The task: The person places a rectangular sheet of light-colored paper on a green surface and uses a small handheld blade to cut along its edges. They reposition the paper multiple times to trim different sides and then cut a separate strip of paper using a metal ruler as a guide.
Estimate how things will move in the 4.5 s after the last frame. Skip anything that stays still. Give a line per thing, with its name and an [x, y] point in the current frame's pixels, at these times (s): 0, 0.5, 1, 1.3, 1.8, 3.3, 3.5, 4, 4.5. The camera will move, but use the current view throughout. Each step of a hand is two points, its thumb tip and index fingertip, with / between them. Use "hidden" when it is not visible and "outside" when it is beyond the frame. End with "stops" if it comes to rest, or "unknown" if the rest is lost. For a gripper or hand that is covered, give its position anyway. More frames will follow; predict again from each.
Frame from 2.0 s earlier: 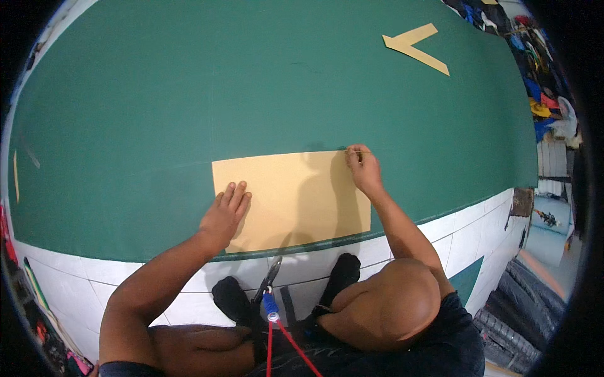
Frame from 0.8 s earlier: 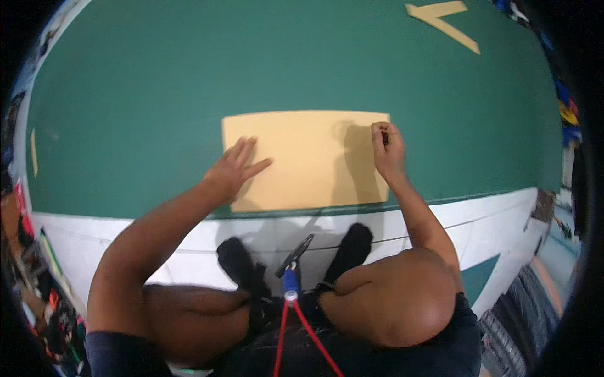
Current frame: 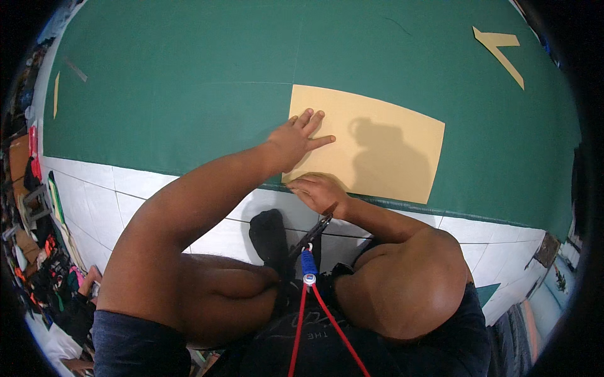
thin yellow marking tool: [296, 188] [350, 197] [377, 203] [411, 207] [419, 213] [389, 202] [380, 204] [401, 205] [427, 209]
left hand: [285, 164]/[334, 138] [286, 160]/[333, 138] [277, 168]/[327, 138] [277, 170]/[326, 137] [274, 171]/[322, 136] [368, 185]/[390, 147] [367, 184]/[391, 148] [368, 187]/[404, 155] [367, 186]/[402, 155]
right hand: [295, 192]/[289, 187] [347, 201]/[346, 194] [373, 204]/[371, 196] [406, 209]/[406, 202] [416, 211]/[416, 206] [386, 206]/[383, 197] [377, 207]/[372, 200] [399, 208]/[399, 201] [427, 209]/[425, 206]

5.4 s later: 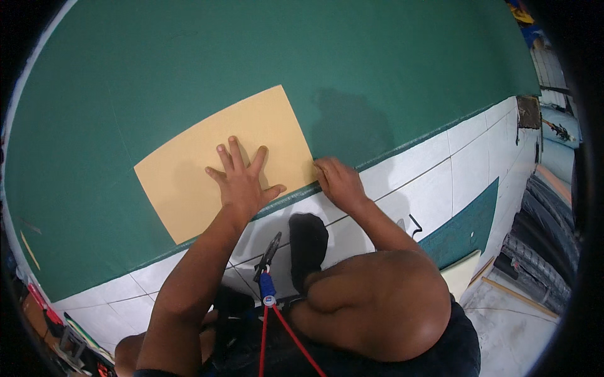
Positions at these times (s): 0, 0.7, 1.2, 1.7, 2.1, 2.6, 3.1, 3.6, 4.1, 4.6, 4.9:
rectangular tan paper sheet: [227, 162] [227, 162] [227, 162] [227, 162] [227, 162] [171, 154] [194, 133] [204, 133] [196, 131] stops
thin yellow marking tool: [320, 167] [297, 86] [290, 92] [307, 142] [323, 178] [334, 150] [244, 157] outside [229, 32] [210, 31] [267, 48]
right hand: [318, 172]/[318, 165] [294, 88]/[292, 82] [290, 94]/[288, 88] [311, 149]/[307, 141] [320, 183]/[317, 173] [333, 162]/[328, 158] [247, 181]/[236, 165] [252, 22]/[245, 13] [237, 45]/[236, 39] [201, 39]/[206, 34] [254, 59]/[257, 55]

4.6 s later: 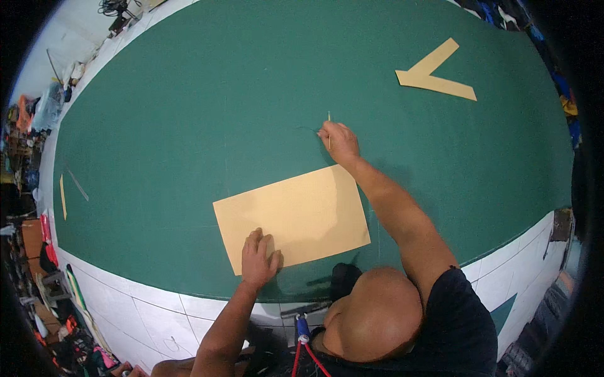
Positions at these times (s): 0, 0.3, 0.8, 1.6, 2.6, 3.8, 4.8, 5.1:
rectangular tan paper sheet: [293, 220] [294, 216] [300, 186] [302, 175] [300, 174] [308, 170] [303, 174] [301, 173]
thin yellow marking tool: [329, 129] [373, 169] [420, 257] [394, 196] [403, 196] [403, 194] [397, 199] [399, 192]
left hand: [277, 252]/[268, 235] [276, 256]/[266, 238] [276, 222]/[267, 202] unknown
right hand: [320, 133]/[326, 130] [361, 176]/[363, 172] [401, 255]/[407, 260] [373, 201]/[379, 185] [386, 197]/[386, 187] [387, 199]/[387, 189] [379, 199]/[380, 189] [380, 197]/[382, 187]

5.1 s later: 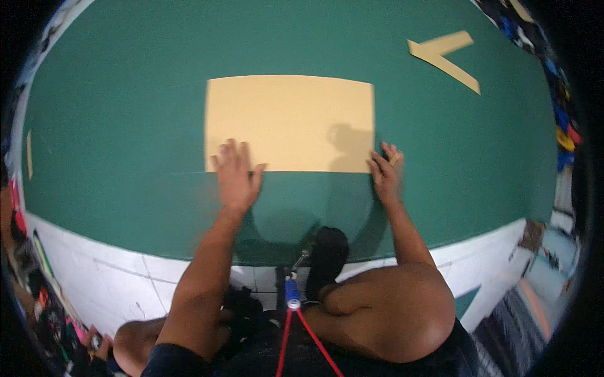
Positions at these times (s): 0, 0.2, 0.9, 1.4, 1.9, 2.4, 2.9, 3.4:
thin yellow marking tool: [392, 161] [393, 166] [394, 164] [393, 165] [398, 156] [247, 73] [227, 75] [265, 78]
left hand: [261, 165]/[241, 143] [267, 165]/[247, 143] [269, 165]/[249, 143] [269, 166]/[249, 144] [270, 164]/[249, 121] [268, 168]/[248, 126] [268, 169]/[250, 124] [268, 168]/[253, 117]
right hand: [371, 162]/[374, 152] [373, 165]/[376, 156] [376, 163]/[378, 154] [376, 164]/[377, 155] [385, 154]/[387, 147] [238, 73]/[237, 73] [221, 81]/[222, 77] [257, 82]/[259, 79]

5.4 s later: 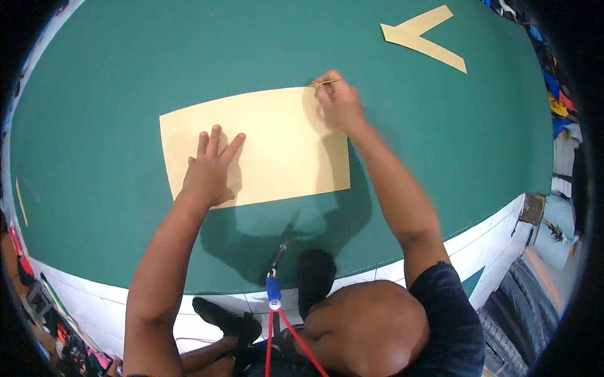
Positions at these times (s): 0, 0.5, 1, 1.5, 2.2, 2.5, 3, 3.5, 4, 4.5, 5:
thin yellow marking tool: [326, 82] [356, 81] [349, 111] [347, 128] [353, 180] [361, 180] [332, 169] [238, 82] [188, 151] [219, 160] [222, 157]
left hand: [227, 197]/[242, 135] [226, 195]/[239, 133] [223, 195]/[238, 133] [223, 192]/[237, 132] [220, 192]/[236, 131] [223, 190]/[237, 129] [278, 304]/[286, 286] [185, 344]/[183, 317] outside outside outside
right hand: [320, 86]/[323, 84] [347, 81]/[349, 82] [345, 118]/[346, 117] [346, 138]/[345, 134] [350, 185]/[350, 178] [357, 181]/[356, 174] [338, 169]/[328, 163] [236, 88]/[236, 79] [193, 154]/[200, 144] [228, 166]/[238, 155] [231, 162]/[239, 150]

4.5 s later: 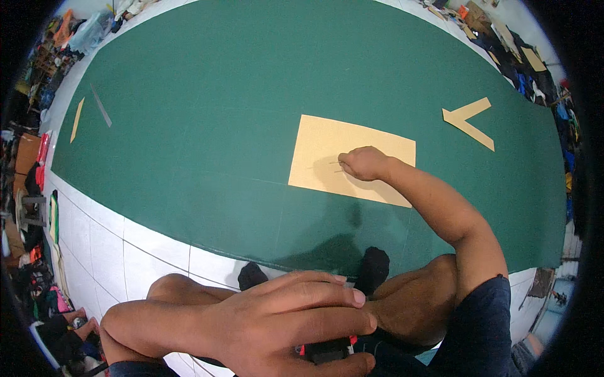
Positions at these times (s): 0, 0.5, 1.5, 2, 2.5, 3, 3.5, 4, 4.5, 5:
rectangular tan paper sheet: [355, 160] [355, 160] [355, 160] [355, 160] [355, 162] [373, 119] [371, 119] [369, 121] [372, 133] [372, 126]
thin yellow marking tool: [335, 162] [338, 161] [344, 160] [346, 160] [360, 169] [378, 129] hidden hidden hidden hidden
left hand: [343, 354]/[359, 350] [352, 334]/[381, 351] [348, 278]/[346, 254] [314, 316]/[313, 300] [312, 310]/[313, 298] [270, 216]/[260, 198] [165, 164]/[155, 151] [255, 149]/[242, 139] [264, 153]/[248, 139] [265, 157]/[249, 143]
right hand: [343, 166]/[347, 165] [345, 164]/[349, 162] [352, 165]/[355, 163] [354, 166]/[354, 164] [355, 188]/[359, 165] [372, 134]/[381, 121] [370, 147]/[375, 126] [374, 153]/[374, 125] [379, 162]/[379, 135] [379, 128]/[381, 118]

